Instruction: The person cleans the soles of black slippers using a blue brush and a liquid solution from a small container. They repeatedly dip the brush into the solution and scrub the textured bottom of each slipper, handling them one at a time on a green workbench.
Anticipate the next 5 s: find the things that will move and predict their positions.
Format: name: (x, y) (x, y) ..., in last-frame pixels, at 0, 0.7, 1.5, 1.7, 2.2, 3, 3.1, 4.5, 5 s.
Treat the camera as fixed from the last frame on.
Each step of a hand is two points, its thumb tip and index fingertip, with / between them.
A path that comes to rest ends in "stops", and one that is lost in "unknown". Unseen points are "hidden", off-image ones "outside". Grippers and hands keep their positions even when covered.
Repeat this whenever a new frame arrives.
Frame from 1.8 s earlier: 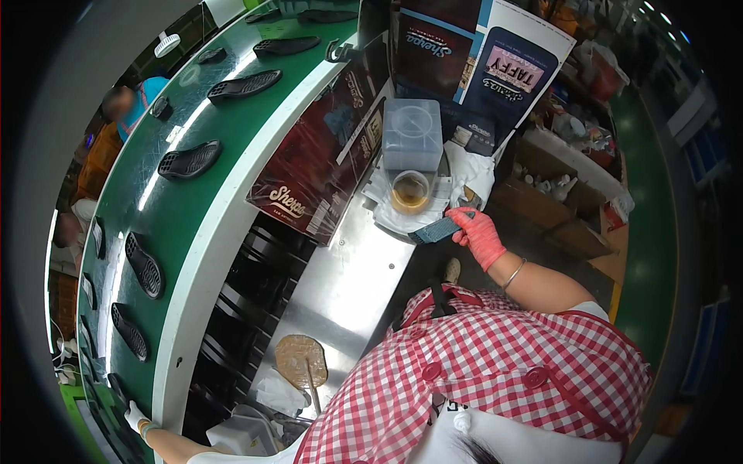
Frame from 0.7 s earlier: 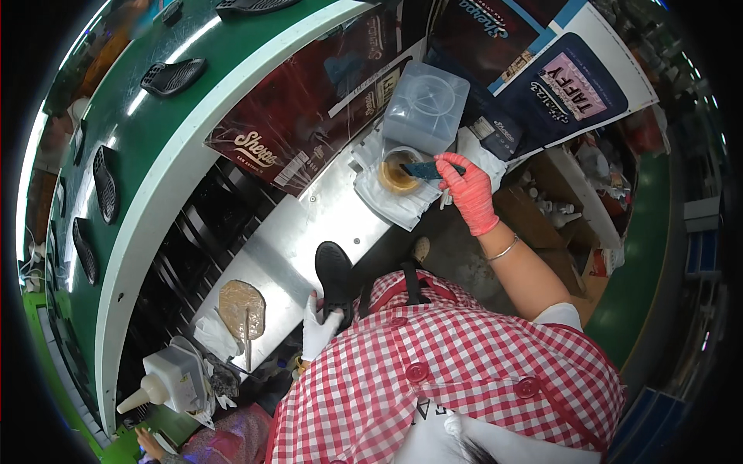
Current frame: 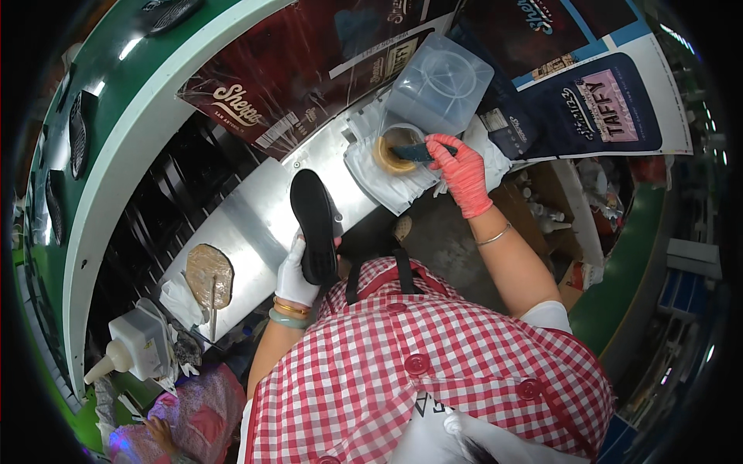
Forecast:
blue brush: (417, 152) (354, 208) (337, 251) (340, 259) (332, 264) (318, 276) (321, 277) (418, 154) (363, 221)
black slipper sole: (315, 226) (306, 215) (302, 201) (312, 202) (334, 227) (347, 265) (349, 266) (300, 238) (320, 189)
left hand: (298, 237)/(316, 224) (258, 233)/(308, 213) (253, 228)/(297, 189) (257, 221)/(306, 188) (273, 208)/(340, 203) (295, 204)/(351, 231) (294, 203)/(353, 232) (275, 254)/(303, 244) (287, 220)/(332, 198)
right hand: (432, 144)/(428, 140) (382, 177)/(369, 179) (356, 229)/(346, 227) (355, 241)/(344, 237) (335, 242)/(334, 240) (314, 262)/(314, 257) (319, 262)/(318, 256) (437, 143)/(431, 144) (395, 195)/(376, 192)

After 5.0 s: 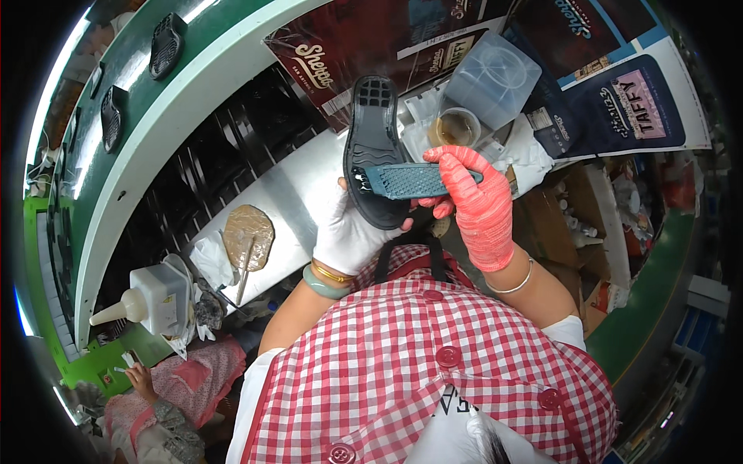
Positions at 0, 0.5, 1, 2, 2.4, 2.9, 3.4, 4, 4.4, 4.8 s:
blue brush: (416, 181) (419, 174) (439, 132) (427, 180) (413, 193) (388, 224) (360, 232) (375, 233) (394, 232) (387, 222)
black slipper sole: (375, 153) (383, 162) (393, 178) (385, 170) (389, 171) (390, 186) (379, 236) stops
left hand: (338, 177)/(385, 165) (348, 197)/(396, 179) (356, 213)/(400, 195) (335, 192)/(391, 187) (337, 190)/(393, 188) (337, 185)/(385, 191) (346, 208)/(372, 208) (340, 199)/(365, 219) (343, 197)/(368, 222) (345, 202)/(373, 227)
right hand: (449, 158)/(430, 156) (451, 162)/(438, 154) (467, 120)/(455, 116) (459, 161)/(443, 160) (443, 170)/(428, 174) (406, 199)/(396, 202) (358, 209)/(360, 211) (374, 213)/(375, 214) (396, 212)/(395, 212) (415, 225)/(404, 213)

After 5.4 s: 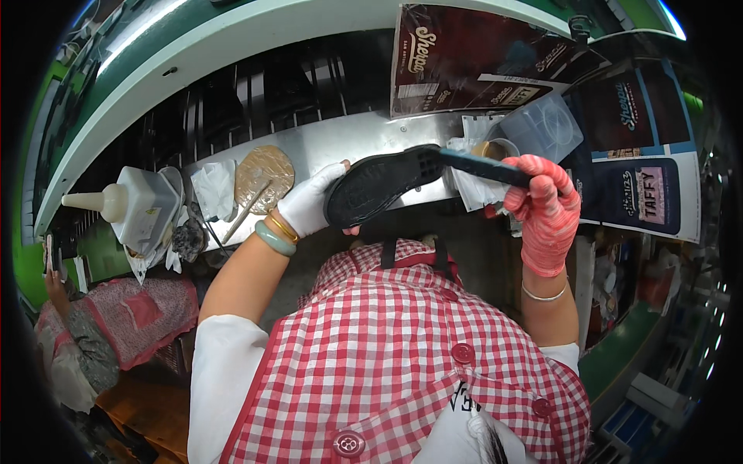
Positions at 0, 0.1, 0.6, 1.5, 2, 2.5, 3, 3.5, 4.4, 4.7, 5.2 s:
blue brush: (485, 168) (500, 156) (511, 180) (461, 187) (456, 178) (407, 166) (400, 159) (565, 143) (548, 140) stops
black slipper sole: (381, 183) (369, 174) (188, 63) hidden hidden hidden hidden hidden hidden hidden hidden
thin stick: (246, 213) (246, 213) (246, 213) (280, 193) (371, 175) (372, 188) (333, 183) (469, 172) (500, 172) (498, 176) (503, 171)
round brown lump of dried glue: (264, 180) (264, 180) (264, 180) (278, 173) (373, 171) (373, 180) (369, 182) (361, 183) stops
left hand: (343, 158)/(376, 180) (328, 161)/(363, 175) (134, 110)/(187, 77) (275, 210)/(274, 203) (350, 189)/(348, 185) (350, 197)/(347, 192) (316, 201)/(315, 195) (446, 185)/(449, 177) (480, 184)/(481, 179) (483, 188)/(483, 185) (491, 191)/(490, 185)
right hand: (539, 180)/(523, 162) (552, 167)/(533, 153) (546, 188)/(534, 177) (474, 215)/(466, 187) (448, 198)/(440, 195) (404, 182)/(403, 177) (397, 176)/(397, 174) (553, 150)/(564, 138) (550, 150)/(556, 133) stops

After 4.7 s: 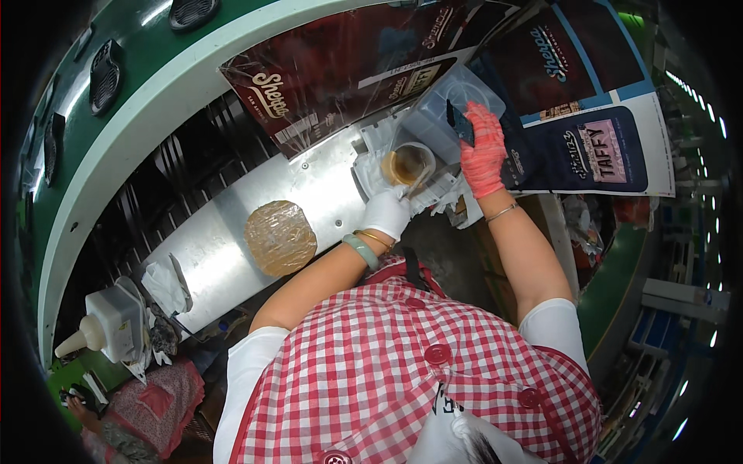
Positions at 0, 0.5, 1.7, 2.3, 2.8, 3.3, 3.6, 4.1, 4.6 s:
blue brush: (461, 123) (459, 125) (449, 124) (447, 115) (341, 222) (309, 226) (308, 229) stops
thin stick: (414, 184) (419, 176) (389, 181) (318, 191) (277, 254) (275, 262) (275, 261) (274, 263) (266, 261)
left hand: (405, 198)/(406, 193) (415, 198)/(414, 190) (375, 207)/(377, 190) (305, 235)/(303, 207) (268, 273)/(272, 263) (264, 279)/(264, 271) (260, 282)/(257, 276) (267, 290)/(266, 286) (245, 275)/(247, 275)
right hand: (466, 139)/(468, 115) (465, 140)/(467, 116) (456, 140)/(463, 116) (454, 134)/(463, 110) (347, 233)/(342, 213) (316, 242)/(313, 223) (318, 241)/(310, 222) stops

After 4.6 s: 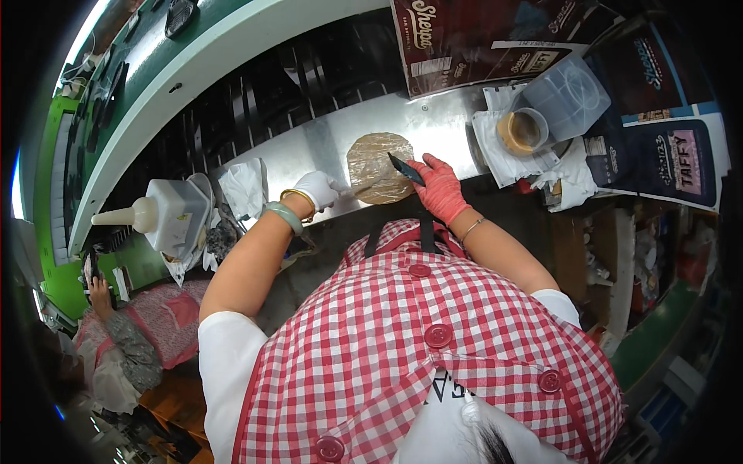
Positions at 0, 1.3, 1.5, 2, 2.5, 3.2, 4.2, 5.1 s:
blue brush: (407, 171) (369, 195) (369, 197) (387, 196) (613, 137) (593, 108) stops
thin stick: (362, 187) (346, 204) (304, 188) (301, 179) (510, 152) (536, 153) (524, 144) (513, 155)
round brown lump of dried glue: (381, 167) (380, 166) (380, 166) (387, 149) stops
left hand: (337, 194)/(337, 197) (336, 210)/(339, 209) (303, 204)/(305, 199) (305, 204)/(304, 192) (500, 169)/(505, 157) (524, 167)/(527, 163) (516, 160)/(516, 145) (493, 161)/(492, 160)
right hand: (416, 185)/(412, 162) (383, 210)/(376, 183) (384, 212)/(377, 184) (394, 207)/(388, 188) (594, 133)/(593, 121) (584, 116)/(594, 99) stops

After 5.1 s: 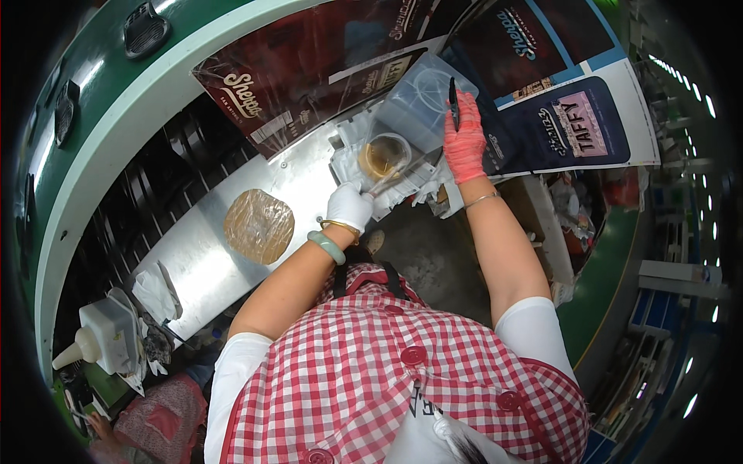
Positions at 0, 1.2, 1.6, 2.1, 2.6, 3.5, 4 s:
blue brush: (454, 104) (449, 104) (442, 101) stops
thin stick: (384, 180) (366, 180) (356, 177) (373, 160) (374, 173) (365, 155) (357, 159)
left hand: (366, 194)/(364, 192) (349, 201)/(353, 201) (334, 203)/(339, 199) (347, 172)/(350, 169) (344, 180)/(347, 179) (338, 170)/(341, 161) (335, 171)/(337, 160)
right hand: (449, 113)/(454, 93) (442, 119)/(452, 97) (436, 118)/(447, 97) stops

